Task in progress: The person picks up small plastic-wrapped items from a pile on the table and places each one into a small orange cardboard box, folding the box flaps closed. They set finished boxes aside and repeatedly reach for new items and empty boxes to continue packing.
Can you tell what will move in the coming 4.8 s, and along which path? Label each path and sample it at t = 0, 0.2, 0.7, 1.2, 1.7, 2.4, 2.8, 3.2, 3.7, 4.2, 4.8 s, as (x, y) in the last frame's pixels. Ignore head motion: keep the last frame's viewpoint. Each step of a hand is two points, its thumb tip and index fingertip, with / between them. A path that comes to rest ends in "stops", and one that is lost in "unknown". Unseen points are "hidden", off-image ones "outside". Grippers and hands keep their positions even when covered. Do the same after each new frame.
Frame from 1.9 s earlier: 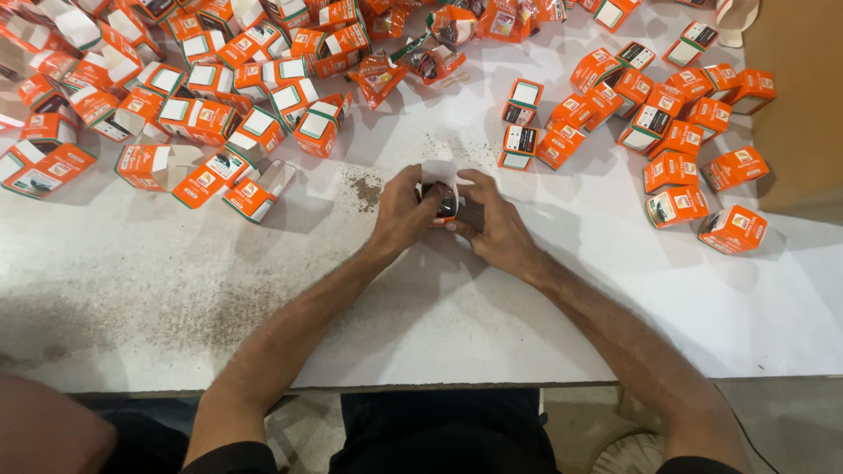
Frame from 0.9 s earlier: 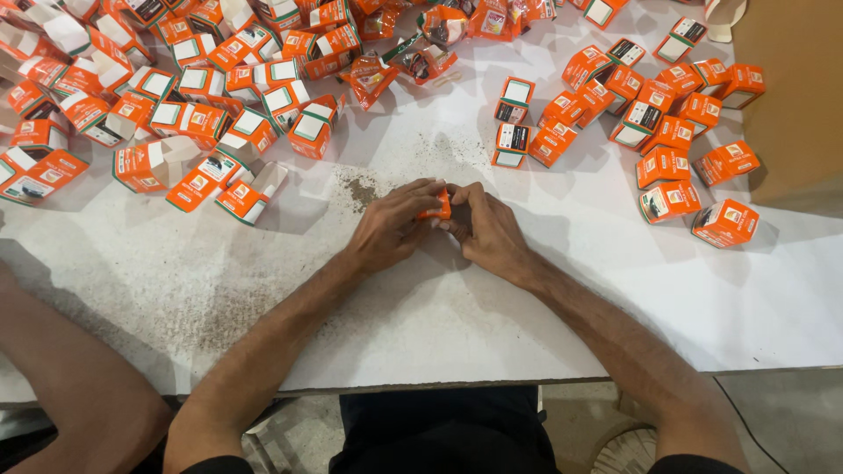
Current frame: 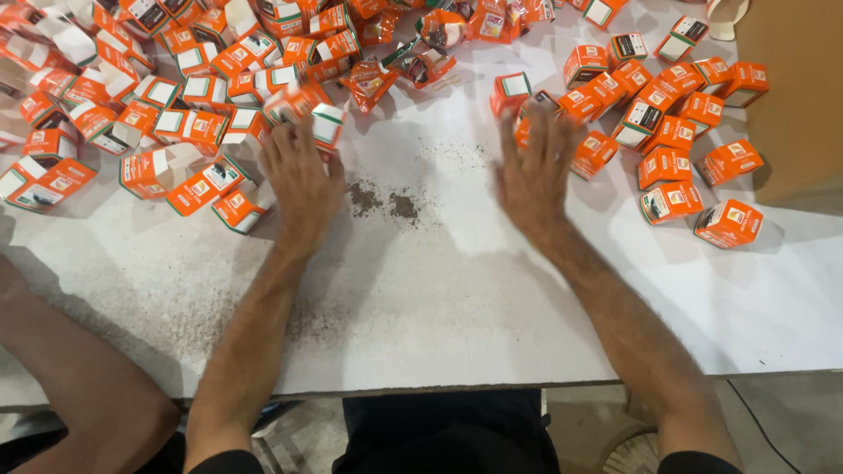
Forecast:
small orange cardboard box: (323, 129) (453, 180) (443, 187) (438, 200) (446, 205) (427, 198) (431, 199) (432, 207) (439, 209) (432, 202) (548, 105)
small orange cardboard box: (295, 104) (312, 84) (312, 84) (312, 84) (312, 84) (312, 84) (312, 84) (312, 84) (312, 84) (312, 84) (355, 76)
plastic-wrapped item in orange packet: (369, 83) (369, 83) (398, 111) (429, 206) (438, 195) (421, 200) (428, 201) hidden hidden hidden hidden
left hand: (332, 155)/(309, 115) (426, 199)/(432, 171) (378, 119)/(400, 93) (421, 206)/(426, 185) (430, 204)/(434, 192) (408, 194)/(425, 184) (419, 191)/(427, 184) (429, 217)/(435, 193) (430, 220)/(431, 207) (435, 233)/(427, 216) (363, 109)/(373, 86)
right hand: (491, 167)/(511, 117) (455, 179)/(445, 162) (447, 205)/(456, 159) (438, 224)/(436, 188) (431, 228)/(438, 190) (435, 223)/(437, 191) (440, 223)/(438, 195) (439, 221)/(455, 193) (437, 223)/(456, 191) (435, 225)/(434, 171) (468, 170)/(502, 106)

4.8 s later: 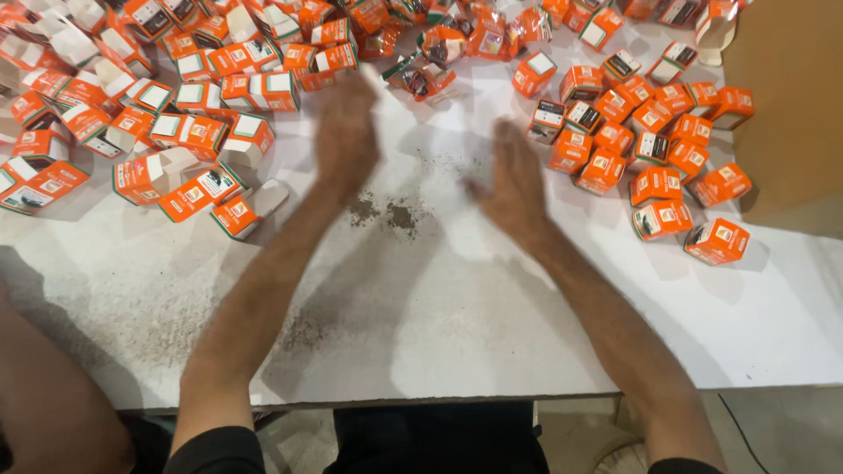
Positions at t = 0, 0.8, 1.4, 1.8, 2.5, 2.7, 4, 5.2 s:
small orange cardboard box: (358, 95) (448, 198) (446, 212) (452, 219) (433, 214) (432, 211) (440, 207) (539, 144)
small orange cardboard box: (240, 215) (240, 215) (240, 215) (240, 215) (240, 215) (240, 215) (240, 215) (455, 177)
plastic-wrapped item in orange packet: (424, 78) (409, 141) (441, 205) (450, 215) (424, 207) (428, 210) hidden hidden
plastic-wrapped item in orange packet: (444, 43) (444, 43) (444, 43) (444, 43) (444, 43) (444, 43) (444, 43) (449, 77)
left hand: (362, 123)/(373, 100) (409, 145)/(405, 127) (435, 225)/(441, 196) (442, 210)/(444, 202) (426, 206)/(423, 198) (416, 199)/(429, 196) (409, 236)/(419, 202) (446, 84)/(460, 48)
right hand: (465, 185)/(500, 124) (441, 225)/(446, 189) (434, 237)/(443, 201) (441, 244)/(447, 196) (431, 236)/(435, 197) (432, 235)/(437, 201) (445, 224)/(441, 197) (449, 196)/(461, 153)

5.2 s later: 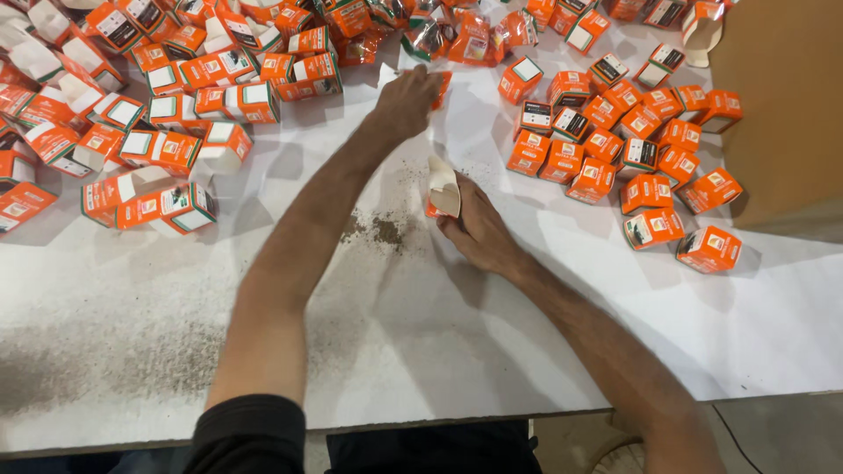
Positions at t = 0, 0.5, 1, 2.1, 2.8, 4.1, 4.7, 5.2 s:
small orange cardboard box: (443, 195) (432, 232) (428, 232) (412, 229) (421, 226) (500, 125) stops
small orange cardboard box: hidden hidden hidden hidden hidden (335, 143) (455, 157) (463, 124)
plastic-wrapped item in orange packet: (433, 90) (407, 236) (418, 234) (406, 241) hidden hidden hidden hidden
left hand: (431, 97)/(444, 60) (404, 247)/(388, 246) (413, 241)/(413, 226) (406, 231)/(409, 222) (412, 251)/(409, 242) (344, 154)/(352, 130) (438, 64)/outside outside
right hand: (437, 217)/(448, 172) (411, 255)/(414, 228) (413, 264)/(420, 236) (416, 258)/(418, 225) (415, 258)/(437, 230) (423, 230)/(432, 179) (449, 175)/(469, 144) (455, 138)/(472, 112)

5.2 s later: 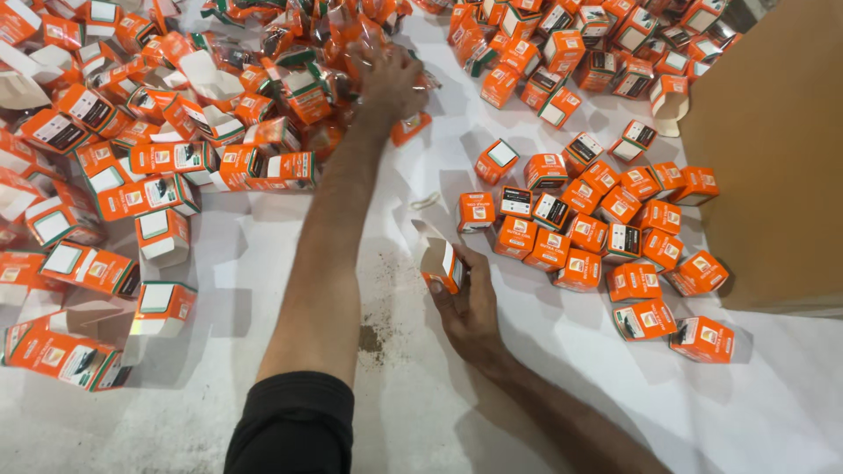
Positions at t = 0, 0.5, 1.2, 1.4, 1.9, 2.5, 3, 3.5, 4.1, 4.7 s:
small orange cardboard box: (443, 263) (419, 320) (405, 391) (423, 380) (418, 396) (417, 400) (407, 393) (396, 389) (387, 390) (398, 405)
plastic-wrapped item in orange packet: (410, 126) (335, 269) (350, 373) (400, 407) (394, 398) (399, 397) (403, 399) (391, 395) hidden hidden
plastic-wrapped item in orange packet: hidden (264, 214) (243, 349) stops
plastic-wrapped item in orange packet: hidden (358, 228) (340, 285) stops
plastic-wrapped item in orange and green packet: hidden (315, 194) (275, 309) stops
plastic-wrapped item in orange packet: hidden (346, 190) (328, 237) stops
left hand: (428, 94)/(422, 60) (366, 232)/(358, 182) (369, 397)/(355, 383) (389, 420)/(404, 409) (407, 428)/(400, 404) (412, 404)/(407, 388) (400, 400)/(392, 394) (382, 398)/(364, 363) (380, 386)/(387, 364) (392, 432)/(390, 416)
right hand: (435, 282)/(452, 249) (418, 350)/(436, 304) (407, 430)/(409, 391) (419, 406)/(410, 384) (405, 424)/(398, 373) (404, 429)/(401, 383) (401, 430)/(402, 394) (401, 424)/(409, 367) (403, 427)/(395, 396) (401, 431)/(399, 407)

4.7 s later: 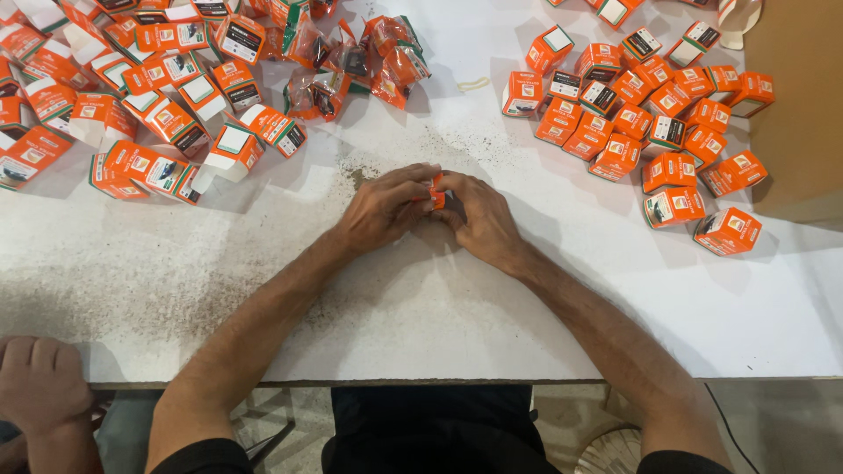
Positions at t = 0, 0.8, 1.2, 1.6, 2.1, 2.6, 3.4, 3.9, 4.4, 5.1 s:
small orange cardboard box: (436, 194) (527, 123) stops
small orange cardboard box: (275, 129) (440, 191) (437, 183) (436, 191) (449, 197) (432, 190) (436, 192) (441, 194) (444, 199) (499, 143)
small orange cardboard box: (233, 151) (233, 151) (233, 151) (233, 151) (233, 151) (233, 151) (233, 151) (233, 151) (233, 151) (338, 156)
plastic-wrapped item in orange packet: (316, 95) (316, 95) (338, 98) (387, 155) (446, 189) (434, 188) hidden hidden hidden hidden
left hand: (431, 208)/(431, 194) (415, 197)/(435, 178) (322, 128)/(345, 84) (395, 166)/(380, 150) (431, 203)/(443, 184) (434, 178)/(436, 170) (433, 209)/(443, 178) (431, 208)/(433, 195) (429, 217)/(431, 208) (340, 172)/(337, 156)
right hand: (437, 213)/(439, 185) (454, 172)/(430, 168) (438, 201)/(449, 158) (438, 218)/(445, 176) (436, 221)/(445, 181) (439, 214)/(455, 168) (444, 220)/(453, 179) (436, 215)/(454, 182) (442, 220)/(444, 174) (423, 211)/(434, 155)

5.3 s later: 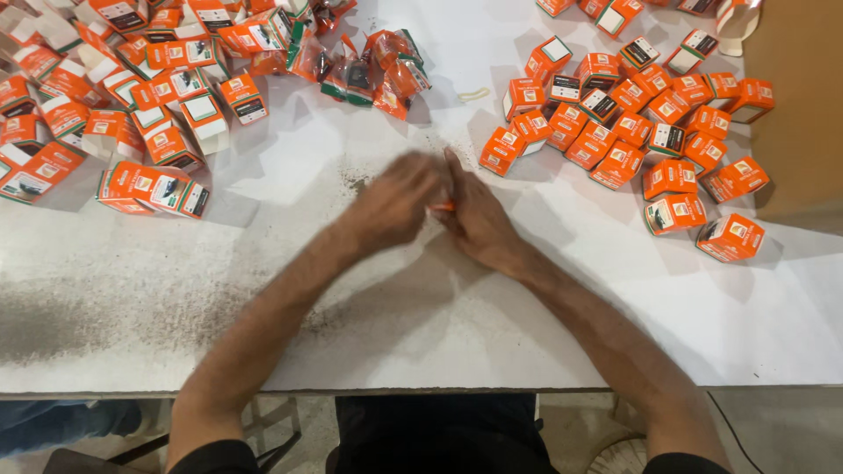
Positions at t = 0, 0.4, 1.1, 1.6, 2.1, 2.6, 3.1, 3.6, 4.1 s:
small orange cardboard box: (501, 151) (501, 151) (501, 151) (501, 151) (501, 151) (501, 151) (501, 151) (501, 151) (519, 125)
small orange cardboard box: (441, 195) (451, 183) (452, 200) (448, 202) (429, 202) (429, 205) (433, 202) (432, 204) (544, 122)
plastic-wrapped item in orange packet: (398, 90) (414, 98) (444, 198) (445, 196) (428, 202) hidden hidden hidden hidden
left hand: (411, 195)/(434, 170) (426, 110)/(426, 88) (437, 214)/(440, 180) (439, 192)/(435, 178) (428, 186)/(434, 179) (432, 186)/(426, 189) (434, 219)/(438, 192) (424, 230)/(430, 217) (276, 109)/(236, 57)
right hand: (432, 213)/(451, 154) (444, 208)/(452, 166) (442, 224)/(444, 193) (433, 226)/(442, 189) (434, 226)/(439, 181) (435, 226)/(438, 197) (435, 223)/(459, 195) (431, 233)/(438, 180) (493, 145)/(519, 98)

